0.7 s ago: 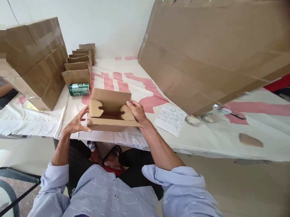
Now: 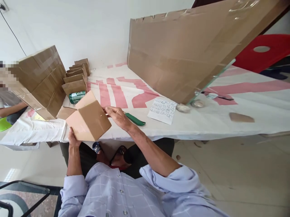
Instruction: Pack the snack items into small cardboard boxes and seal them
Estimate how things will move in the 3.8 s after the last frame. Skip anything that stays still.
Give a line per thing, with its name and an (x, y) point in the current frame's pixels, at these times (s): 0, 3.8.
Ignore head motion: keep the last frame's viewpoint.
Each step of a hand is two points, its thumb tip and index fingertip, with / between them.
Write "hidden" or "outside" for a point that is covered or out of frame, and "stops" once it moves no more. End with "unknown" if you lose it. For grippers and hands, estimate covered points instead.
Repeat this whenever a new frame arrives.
small open cardboard box: (88, 118) (74, 101)
green utility knife: (135, 119) (128, 117)
left hand: (71, 125)/(76, 123) (82, 111)/(82, 114)
right hand: (104, 107)/(96, 110) (131, 121)/(130, 118)

